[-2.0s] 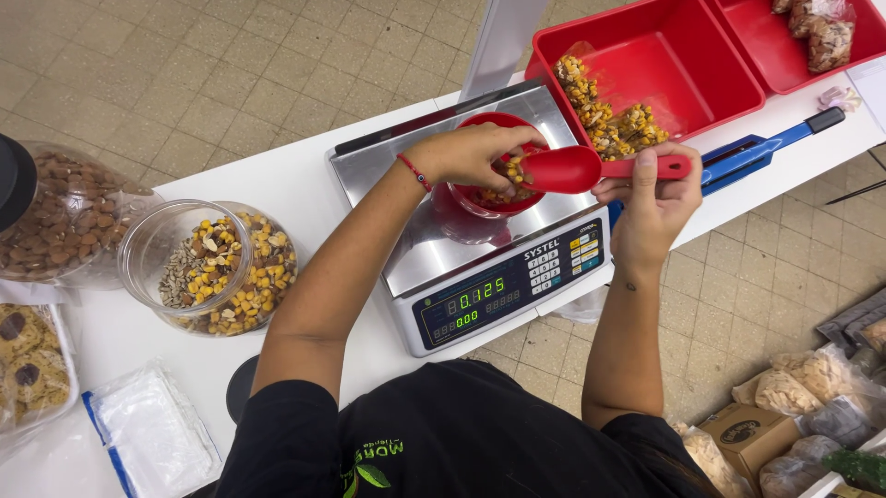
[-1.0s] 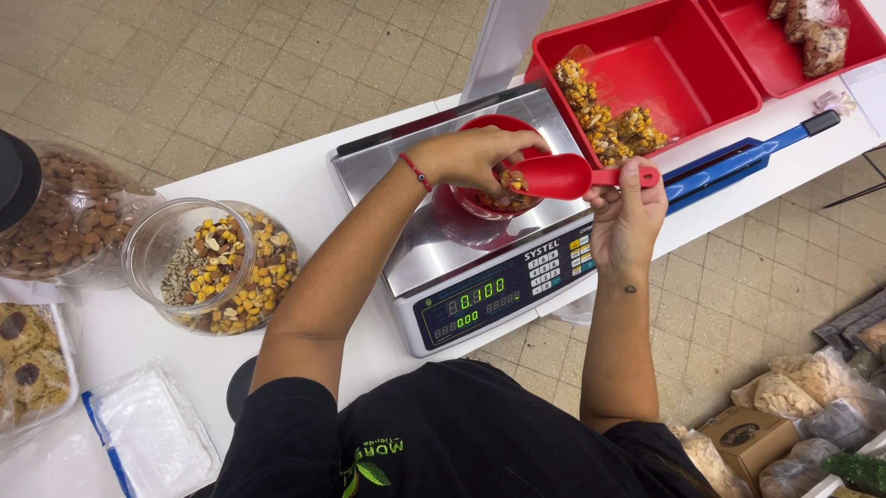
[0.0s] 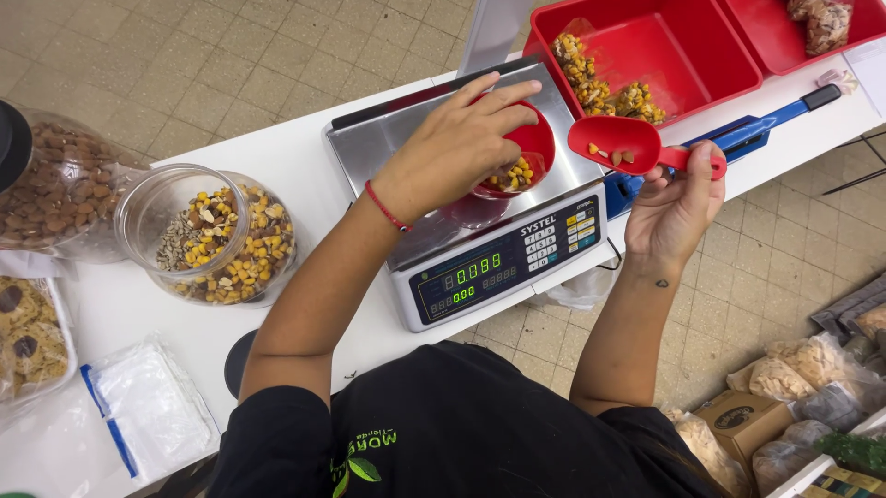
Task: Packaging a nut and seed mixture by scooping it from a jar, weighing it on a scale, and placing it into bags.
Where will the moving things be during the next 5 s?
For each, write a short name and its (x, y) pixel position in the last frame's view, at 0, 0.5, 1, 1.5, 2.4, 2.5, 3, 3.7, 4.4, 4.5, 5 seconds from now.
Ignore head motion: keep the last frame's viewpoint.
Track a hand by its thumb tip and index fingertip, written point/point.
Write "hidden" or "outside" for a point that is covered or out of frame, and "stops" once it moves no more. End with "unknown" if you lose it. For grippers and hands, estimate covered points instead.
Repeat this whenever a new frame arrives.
red plastic scoop: (640, 149) (457, 172) (303, 249) (676, 271) (580, 136) (583, 126) (598, 96) (592, 101) (593, 109) (588, 113) (591, 129)
small clear bag of nut mix: (512, 173) (512, 173) (512, 173) (512, 173) (517, 163) (515, 155) (507, 148) (507, 149) stops
left hand: (498, 156)/(489, 173) (392, 371)/(390, 357) (364, 410)/(371, 403) (454, 338)/(459, 331) (524, 191)/(554, 90) (515, 174)/(543, 78) (521, 169)/(529, 62) (515, 166)/(529, 63) (516, 171)/(536, 70) stops
right hand: (703, 147)/(697, 150) (521, 145)/(521, 149) (320, 252)/(339, 233) (741, 296)/(738, 289) (584, 144)/(597, 121) (589, 131)/(600, 107) (630, 70)/(633, 54) (621, 68)/(625, 59) (636, 78)/(634, 71) (629, 82)/(627, 78) (622, 117)/(623, 104)

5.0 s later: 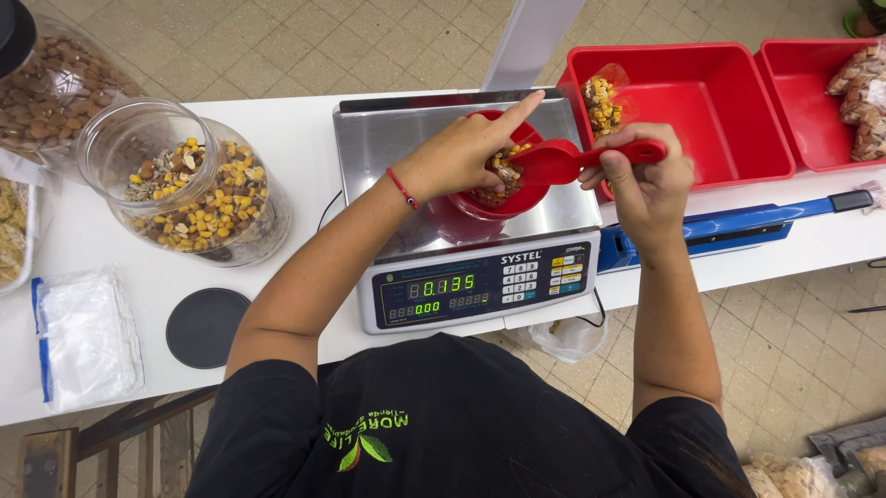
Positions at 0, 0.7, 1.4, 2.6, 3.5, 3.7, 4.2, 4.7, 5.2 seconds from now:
red plastic scoop: (576, 160) (592, 159) (584, 165) (625, 174) (639, 219) (586, 215) (146, 146) (572, 246) (655, 200)
small clear bag of nut mix: (498, 173) (499, 175) (499, 178) (519, 176) (494, 196) (494, 196) (494, 196) (494, 196) (518, 196)
left hand: (496, 188)/(542, 96) (491, 186)/(532, 98) (488, 168)/(532, 97) (511, 206)/(550, 123) (372, 237)/(305, 181) (218, 232)/(2, 181) (229, 220)/(70, 176) (285, 238)/(202, 199) (493, 205)/(515, 187)
right hand: (609, 154)/(614, 142) (640, 147)/(644, 138) (628, 156)/(639, 158) (688, 182)/(684, 180) (700, 224)/(689, 222) (650, 208)/(642, 209) (152, 139)/(166, 126) (539, 237)/(547, 214) (545, 206)/(542, 193)

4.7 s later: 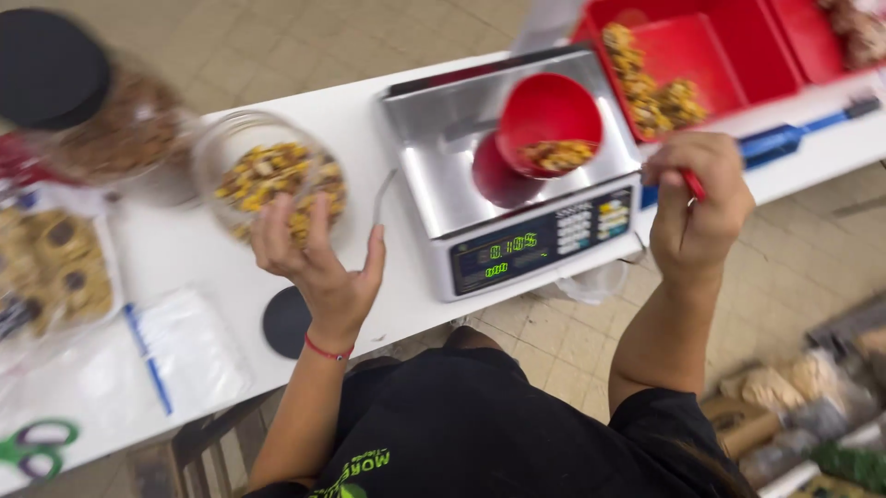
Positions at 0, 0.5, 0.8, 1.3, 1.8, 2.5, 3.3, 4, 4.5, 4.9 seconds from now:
red plastic scoop: (689, 183) (712, 134) (709, 104) (693, 45) (735, 38) (771, 31) (854, 76) (537, 286) (351, 357) (328, 347)
small clear bag of nut mix: (558, 155) (580, 151) (583, 152) (577, 128) (748, 10) (658, 84) hidden hidden hidden hidden
left hand: (383, 223)/(318, 198) (558, 163)/(580, 143) (571, 154)/(568, 147) (567, 129)/(555, 109) (745, 4)/outside (660, 58)/(661, 54) (773, 127)/(765, 122) (268, 366)/(252, 362) (176, 335)/(158, 323) (185, 335)/(187, 333)
right hand: (666, 179)/(652, 160) (610, 156)/(605, 145) (610, 163)/(611, 146) (605, 97)/(605, 99) unknown

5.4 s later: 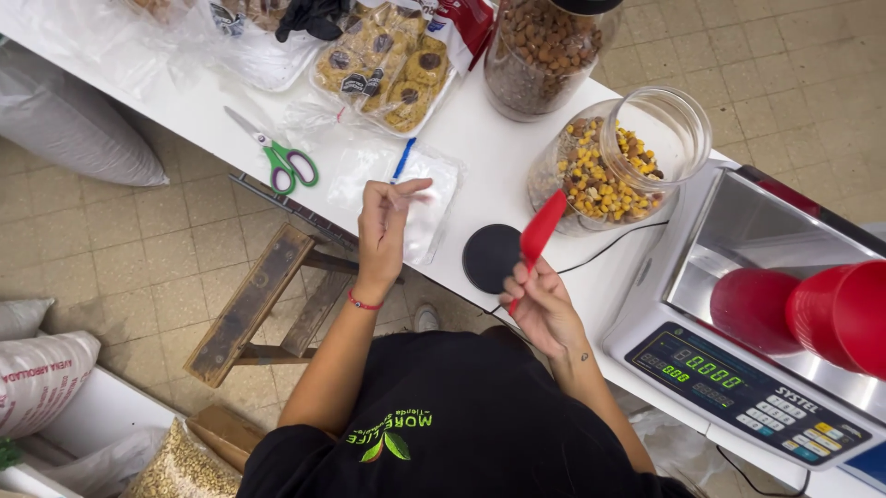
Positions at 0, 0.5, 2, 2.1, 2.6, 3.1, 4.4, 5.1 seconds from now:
red plastic scoop: (537, 242) (532, 271) (611, 397) (608, 407) (576, 372) (751, 195) (630, 141) (690, 131)
small clear plastic bag: (413, 210) (485, 245) (539, 402) (540, 423) (534, 353) (502, 169) (571, 225) (543, 133)
left hand: (402, 197)/(399, 208) (488, 236)/(460, 217) (567, 369)/(559, 372) (572, 386)/(565, 389) (554, 375)/(558, 356) (496, 190)/(492, 181) (556, 215)/(550, 215) (511, 135)/(514, 136)
right hand: (524, 277)/(524, 259) (497, 274)/(513, 280) (598, 445)/(543, 435) (590, 472)/(536, 447) (550, 383)/(548, 361) (726, 235)/(767, 185) (632, 143)/(625, 142) (712, 116)/(724, 120)

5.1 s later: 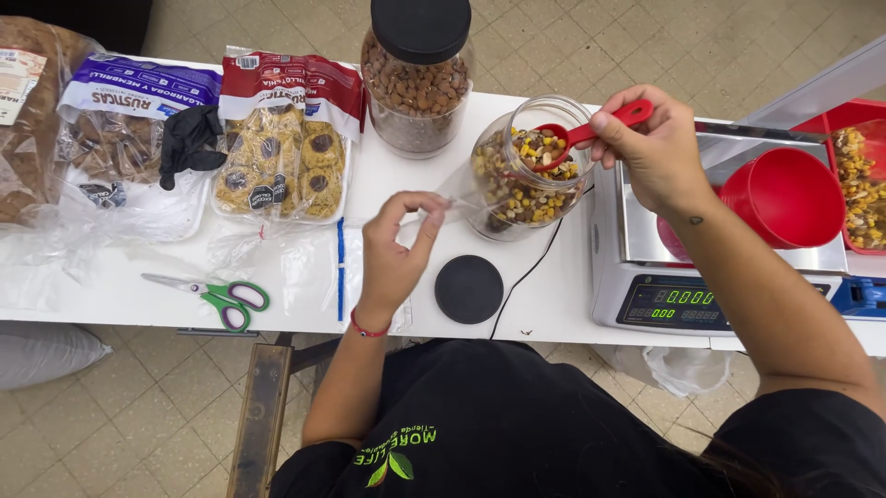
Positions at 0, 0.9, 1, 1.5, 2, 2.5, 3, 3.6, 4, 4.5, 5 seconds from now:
red plastic scoop: (581, 134) (621, 127) (629, 128) (626, 133) (631, 123) (609, 141) (632, 129) (632, 133) (631, 146) (587, 167) (570, 164)
small clear plastic bag: (464, 196) (488, 150) (497, 151) (513, 179) (508, 184) (507, 186) (510, 179) (495, 185) (505, 182) (501, 200) (509, 198)
left hand: (437, 210)/(440, 209) (469, 169)/(468, 170) (478, 173)/(475, 175) (505, 197)/(501, 198) (501, 200)/(496, 203) (504, 200)/(501, 207) (499, 193)/(496, 200) (489, 184)/(486, 184) (492, 198)/(485, 194) (521, 221)/(508, 190) (533, 217)/(511, 166)
right hand: (593, 116)/(603, 115) (682, 104)/(671, 114) (691, 104)/(678, 114) (689, 94)/(679, 105) (696, 87)/(684, 98) (661, 104)/(655, 112) (694, 99)/(680, 109) (697, 104)/(683, 114) (693, 116)/(681, 125) (641, 126)/(638, 134) (595, 133)/(597, 125)

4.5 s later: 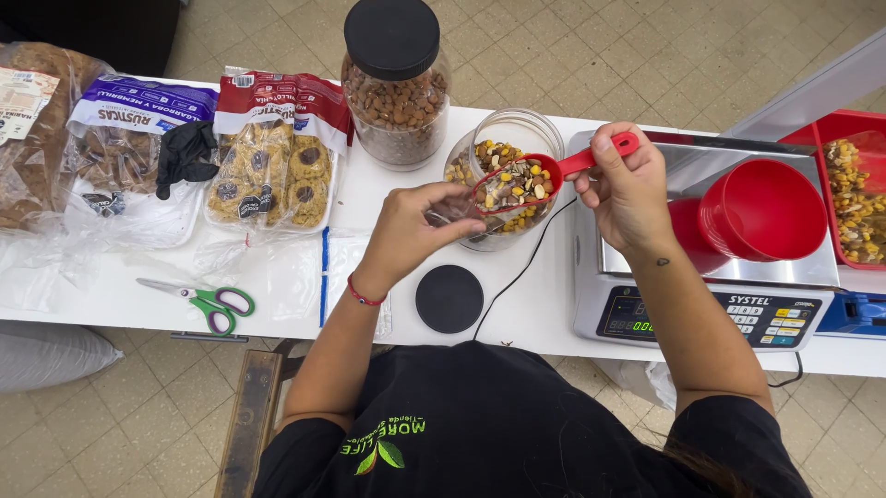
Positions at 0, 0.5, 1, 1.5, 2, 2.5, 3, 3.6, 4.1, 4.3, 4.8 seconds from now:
red plastic scoop: (551, 173) (523, 168) (465, 156) (543, 89) (494, 146) (481, 155) (495, 169) (530, 152) (571, 134) (591, 131) (596, 109)
small clear plastic bag: (464, 205) (465, 201) (429, 209) (451, 192) (423, 219) (445, 220) (456, 226) (412, 202) (420, 174) (418, 167) (435, 177)
left hand: (483, 225)/(471, 195) (490, 220)/(464, 169) (475, 213)/(427, 166) (477, 221)/(457, 176) (453, 235)/(431, 203) (473, 237)/(447, 207) (485, 246)/(460, 222) (447, 222)/(423, 179) (441, 185)/(419, 142) (429, 172)/(411, 131) (420, 195)/(424, 141)
right hand: (600, 132)/(599, 141) (543, 137)/(549, 130) (444, 163)/(424, 142) (529, 71)/(495, 69) (487, 151)/(512, 159) (508, 160)/(517, 162) (498, 172)/(510, 194) (544, 123)/(538, 151) (607, 88)/(608, 134) (625, 92)/(625, 132) (632, 66)/(634, 116)

